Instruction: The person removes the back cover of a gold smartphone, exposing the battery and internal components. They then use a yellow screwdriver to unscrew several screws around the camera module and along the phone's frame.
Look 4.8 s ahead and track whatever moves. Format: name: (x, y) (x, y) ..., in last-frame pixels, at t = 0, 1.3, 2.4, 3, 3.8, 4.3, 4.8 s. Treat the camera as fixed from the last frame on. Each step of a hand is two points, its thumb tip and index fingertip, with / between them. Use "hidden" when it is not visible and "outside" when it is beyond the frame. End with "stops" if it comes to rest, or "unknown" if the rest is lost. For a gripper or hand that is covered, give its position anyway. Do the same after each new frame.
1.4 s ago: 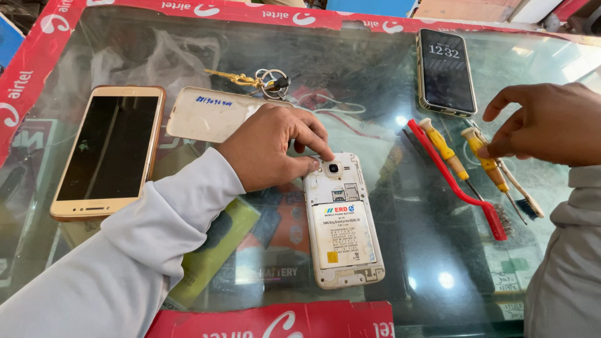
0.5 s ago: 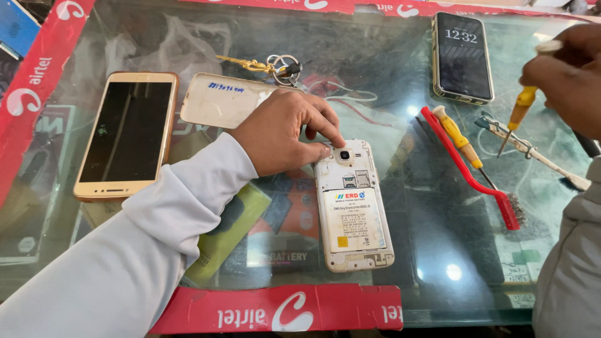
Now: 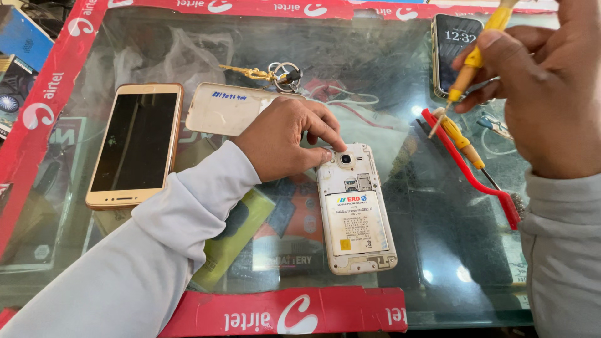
yellow screwdriver: (468, 71) (400, 91) (397, 111) (408, 108) (398, 107) (372, 135) (372, 137)
right hand: (494, 37)/outside (396, 84)/(421, 20) (390, 116)/(401, 109) (395, 130)/(429, 111) (383, 128)/(427, 108) (393, 121)/(448, 108) (401, 126)/(432, 109)

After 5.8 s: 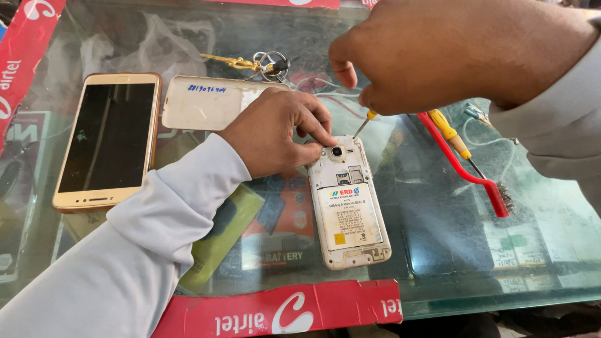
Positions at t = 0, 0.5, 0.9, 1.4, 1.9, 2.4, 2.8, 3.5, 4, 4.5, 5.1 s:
yellow screwdriver: (373, 113) (372, 117) (372, 113) (375, 103) (378, 104) (380, 107) (389, 97) (379, 111) (376, 113) (376, 114) (393, 50)
right hand: (393, 98)/(379, 73) (395, 108)/(365, 63) (380, 100)/(366, 59) (377, 121)/(337, 57) (368, 124)/(359, 65) (358, 115)/(365, 62) (363, 124)/(367, 66) (385, 106)/(384, 72) (382, 111)/(381, 70) (388, 110)/(384, 67) (388, 51)/(397, 46)

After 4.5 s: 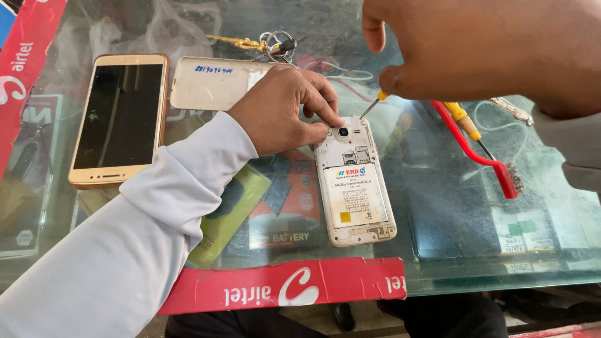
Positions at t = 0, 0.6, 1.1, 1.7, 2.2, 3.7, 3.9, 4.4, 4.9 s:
yellow screwdriver: (384, 94) (403, 25) (400, 48) (403, 60) (402, 38) (416, 47) (406, 51) (395, 59) (395, 60)
left hand: (324, 131)/(342, 122) (324, 131)/(340, 121) (329, 93)/(329, 88) (334, 81)/(328, 50) (350, 121)/(355, 115) (322, 128)/(333, 114) (320, 125)/(333, 114) stops
right hand: (396, 89)/(394, 44) (398, 26)/(407, 21) (408, 36)/(403, 44) (411, 47)/(405, 55) (412, 31)/(410, 38) (428, 45)/outside (412, 50)/outside (403, 52)/(441, 2) (402, 51)/(442, 6)

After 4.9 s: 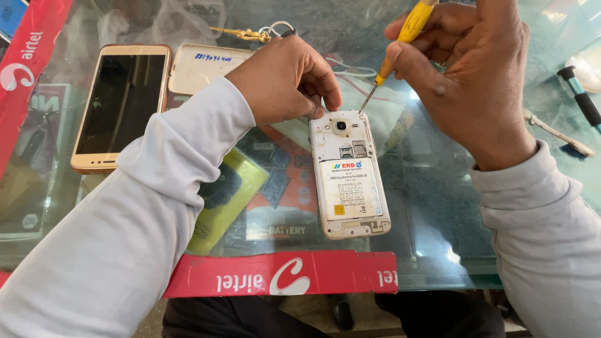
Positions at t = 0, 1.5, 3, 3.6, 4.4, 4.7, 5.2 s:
right hand: (403, 45)/outside (380, 74)/outside (381, 59)/(413, 22) (388, 57)/(429, 3) (380, 56)/outside (387, 62)/outside (385, 63)/outside

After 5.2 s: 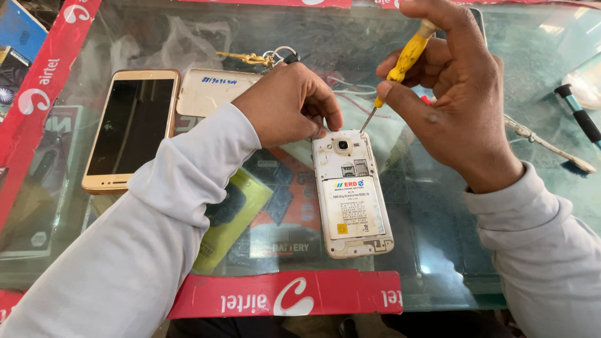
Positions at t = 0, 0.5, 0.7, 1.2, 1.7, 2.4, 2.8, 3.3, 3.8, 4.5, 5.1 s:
yellow screwdriver: (399, 71) (405, 88) (404, 91) (407, 92) (435, 75) (433, 78) (410, 79) (402, 86) (401, 88) (392, 91) (395, 90)
white smartphone with exposed battery: (351, 193) (351, 207) (351, 213) stops
left hand: (320, 134)/(338, 128) (322, 147)/(335, 139) (321, 153)/(332, 145) (321, 153)/(333, 146) (337, 148)/(345, 139) (360, 145)/(357, 139) (340, 138)/(344, 135) (332, 148)/(345, 144) stops
right hand: (384, 86)/(409, 18) (391, 98)/(408, 40) (377, 97)/(399, 42) (391, 102)/(408, 21) (431, 82)/(456, 13) (432, 76)/(460, 19) (397, 85)/(453, 1) (383, 91)/(426, 34) (383, 92)/(424, 36) (378, 100)/(398, 40) (381, 99)/(403, 36)

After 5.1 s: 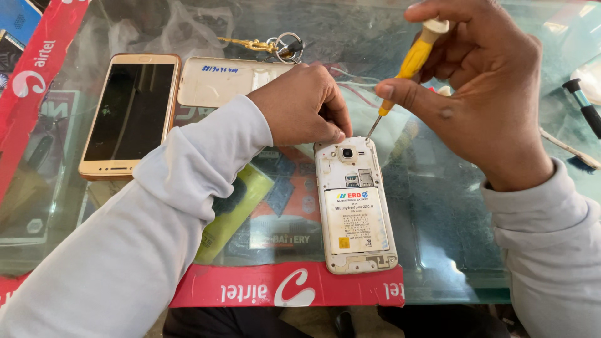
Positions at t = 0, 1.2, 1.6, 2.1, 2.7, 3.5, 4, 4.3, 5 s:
yellow screwdriver: (403, 78) (410, 81) (395, 89) (398, 84) (413, 82) (438, 60) (397, 115) (402, 126) (402, 126)
right hand: (389, 88)/(414, 21) (394, 98)/(417, 19) (374, 108)/(391, 15) (380, 90)/(403, 12) (412, 84)/(427, 17) (429, 55)/(445, 32) (389, 128)/(382, 110) (384, 147)/(370, 136) (480, 77)/(490, 65)

